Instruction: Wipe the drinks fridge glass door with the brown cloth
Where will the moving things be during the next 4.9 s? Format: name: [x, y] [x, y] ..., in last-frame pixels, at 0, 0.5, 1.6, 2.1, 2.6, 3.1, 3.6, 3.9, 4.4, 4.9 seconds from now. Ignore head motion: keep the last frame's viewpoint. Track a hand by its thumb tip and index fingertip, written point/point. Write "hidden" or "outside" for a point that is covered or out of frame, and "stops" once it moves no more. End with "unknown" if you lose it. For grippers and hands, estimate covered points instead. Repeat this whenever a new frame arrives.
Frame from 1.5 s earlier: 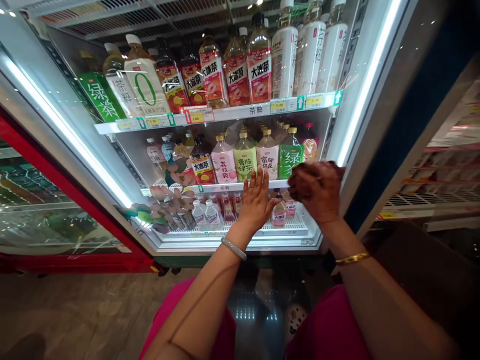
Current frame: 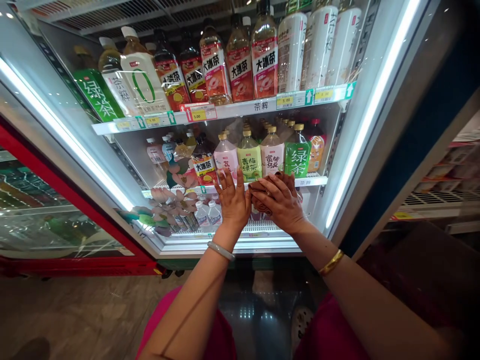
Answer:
brown cloth: [269, 194] [262, 194] [244, 200] [260, 197] [273, 201] [283, 199] [303, 190] [318, 181] [288, 191] [280, 195]
left hand: [249, 189]/[240, 169] [243, 189]/[236, 169] [224, 191]/[222, 172] [242, 198]/[236, 179] [252, 196]/[246, 179] [261, 197]/[258, 179] [265, 197]/[262, 179] [267, 199]/[266, 181] [265, 200]/[263, 181] [263, 198]/[259, 180]
right hand: [264, 199]/[254, 191] [259, 198]/[249, 190] [242, 203]/[231, 198] [258, 199]/[248, 194] [269, 204]/[261, 199] [277, 203]/[270, 196] [289, 197]/[290, 184] [305, 185]/[307, 173] [282, 195]/[277, 185] [274, 200]/[267, 192]

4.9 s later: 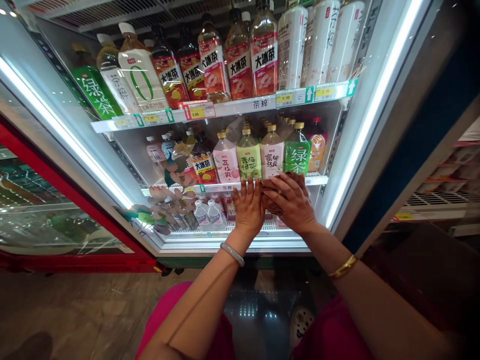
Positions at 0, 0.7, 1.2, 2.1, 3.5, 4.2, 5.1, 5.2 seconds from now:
brown cloth: [279, 195] [306, 177] [300, 183] [283, 193] [303, 180] [326, 168] [294, 180] [308, 172]
left hand: [261, 198]/[258, 179] [260, 198]/[257, 178] [262, 198]/[257, 178] [262, 197]/[256, 178] [258, 190]/[252, 169] [264, 186]/[256, 163] [269, 187]/[255, 165] [270, 187]/[256, 165]
right hand: [273, 200]/[265, 191] [292, 183]/[295, 166] [288, 187]/[289, 172] [278, 198]/[274, 189] [289, 188]/[294, 167] [312, 173]/[330, 149] [283, 186]/[285, 165] [291, 177]/[303, 154]

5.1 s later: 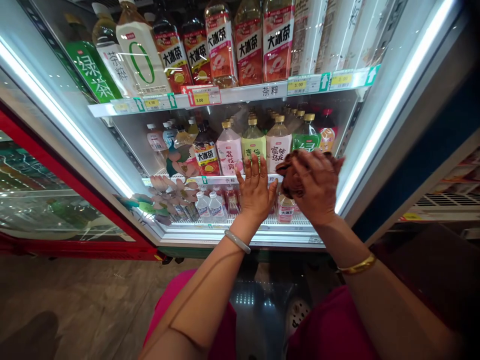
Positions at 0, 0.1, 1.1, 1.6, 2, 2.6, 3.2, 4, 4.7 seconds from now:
brown cloth: [302, 174] [318, 166] [304, 172] [293, 184] [320, 165] [311, 167] [308, 165] [288, 180] [325, 165]
right hand: [289, 180]/[294, 158] [299, 171]/[314, 147] [290, 177]/[290, 162] [284, 187]/[281, 176] [302, 173]/[312, 153] [291, 175]/[301, 155] [288, 175]/[296, 154] [279, 187]/[276, 178] [307, 171]/[316, 156]

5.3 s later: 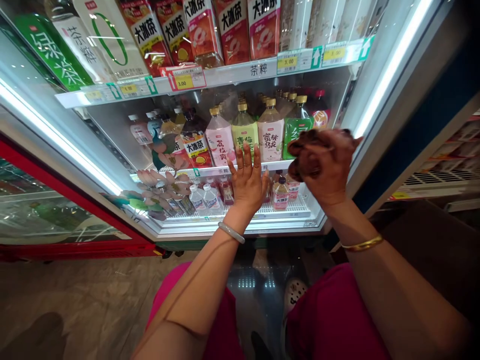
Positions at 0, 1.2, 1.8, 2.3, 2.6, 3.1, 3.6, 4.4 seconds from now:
brown cloth: [316, 156] [330, 142] [317, 148] [300, 153] [285, 166] [282, 168] [283, 162] hidden
right hand: [298, 163]/[303, 150] [312, 153]/[329, 130] [298, 158]/[308, 139] [284, 160]/[286, 146] [278, 171]/[275, 163] [275, 173]/[270, 167] [278, 168]/[273, 159] unknown

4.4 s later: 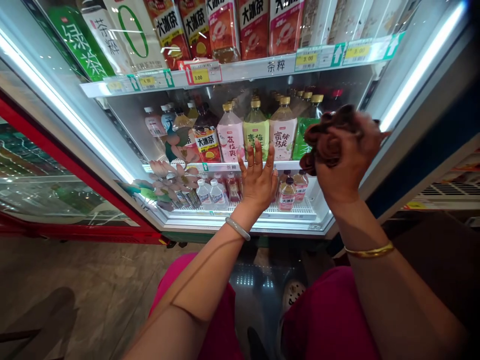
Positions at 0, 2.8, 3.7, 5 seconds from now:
brown cloth: hidden [279, 105] [292, 93] [252, 86]
left hand: [273, 172]/[273, 146] [254, 142]/[255, 110] [226, 115]/[208, 67] [206, 126]/[190, 84]

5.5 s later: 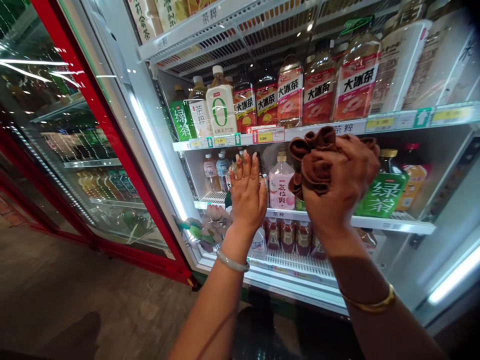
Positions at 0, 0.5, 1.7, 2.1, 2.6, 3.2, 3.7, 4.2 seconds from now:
brown cloth: [323, 163] [331, 167] [319, 176] [321, 176] [299, 185] [360, 168] [338, 177] [328, 181]
left hand: [262, 182]/[256, 154] [259, 187]/[255, 161] [259, 190]/[253, 168] [261, 188]/[253, 166] [273, 186]/[258, 162] [307, 198]/[305, 169] stops
right hand: [301, 170]/[307, 158] [308, 173]/[316, 161] [301, 185]/[306, 172] [306, 183]/[308, 172] [296, 193]/[291, 182] [340, 174]/[349, 161] [332, 183]/[329, 175] [317, 185]/[320, 177]

